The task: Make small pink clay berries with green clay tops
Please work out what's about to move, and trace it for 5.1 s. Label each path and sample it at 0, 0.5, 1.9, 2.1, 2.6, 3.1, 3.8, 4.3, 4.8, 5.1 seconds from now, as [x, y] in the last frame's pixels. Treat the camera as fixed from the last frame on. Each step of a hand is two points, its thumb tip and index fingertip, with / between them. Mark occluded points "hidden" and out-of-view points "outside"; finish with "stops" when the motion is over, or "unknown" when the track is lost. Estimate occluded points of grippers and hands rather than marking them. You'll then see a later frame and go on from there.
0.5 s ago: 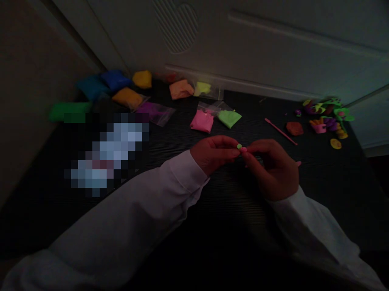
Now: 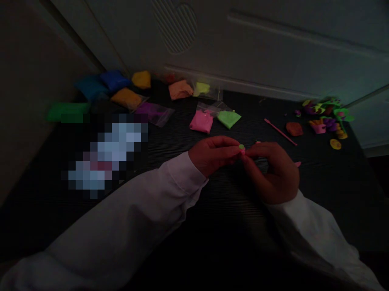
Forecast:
right hand: [246, 161]/[245, 156] [245, 162]/[245, 157] [245, 161]/[247, 154] [246, 159]/[245, 152] [247, 159]/[244, 149] [246, 160]/[244, 149] [250, 156]/[251, 144] [248, 156]/[246, 146] [247, 159]/[247, 148] [250, 159]/[248, 151]

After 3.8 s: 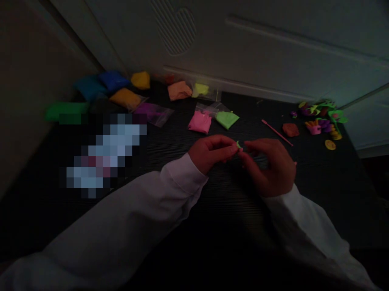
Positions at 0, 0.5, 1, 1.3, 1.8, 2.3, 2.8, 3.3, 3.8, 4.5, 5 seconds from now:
small pink clay berry with green top: [239, 148] [238, 150] [238, 153] [241, 153] [240, 152] [245, 158] [247, 163] stops
left hand: [237, 149]/[235, 147] [239, 156]/[240, 147] [236, 155]/[241, 148] [238, 154]/[241, 148] [237, 153]/[236, 148] [239, 166]/[245, 146] [247, 175]/[247, 159] [245, 174]/[246, 162] [246, 174]/[248, 165] [246, 172]/[247, 164] [242, 164]/[242, 163]
right hand: [246, 155]/[247, 144] [244, 156]/[243, 146] [244, 159]/[243, 148] [246, 158]/[244, 150] [243, 157]/[241, 150] [249, 161]/[241, 162] [246, 165]/[242, 166] stops

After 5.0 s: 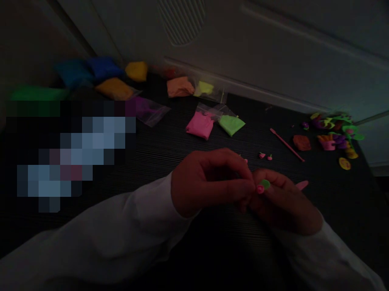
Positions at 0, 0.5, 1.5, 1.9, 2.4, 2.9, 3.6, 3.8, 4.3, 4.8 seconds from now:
small pink clay berry with green top: [262, 188] [260, 193] [258, 189] [258, 187] [258, 186] [256, 188] [254, 184] [254, 184] [250, 182] [254, 186]
left hand: [255, 190]/[253, 187] [257, 193]/[255, 193] [251, 186]/[254, 187] [254, 191]/[253, 189] [253, 189]/[253, 188] [250, 187]/[252, 187] [248, 183]/[251, 183] [248, 184]/[249, 184] [245, 181]/[247, 182] [247, 186]/[249, 188]
right hand: [260, 187]/[255, 191] [260, 192]/[254, 194] [256, 187]/[252, 189] [256, 187]/[253, 187] [257, 185]/[254, 185] [255, 186]/[253, 186] [257, 185]/[252, 185] [256, 185]/[251, 185] [254, 184]/[250, 182] [256, 186]/[250, 186]

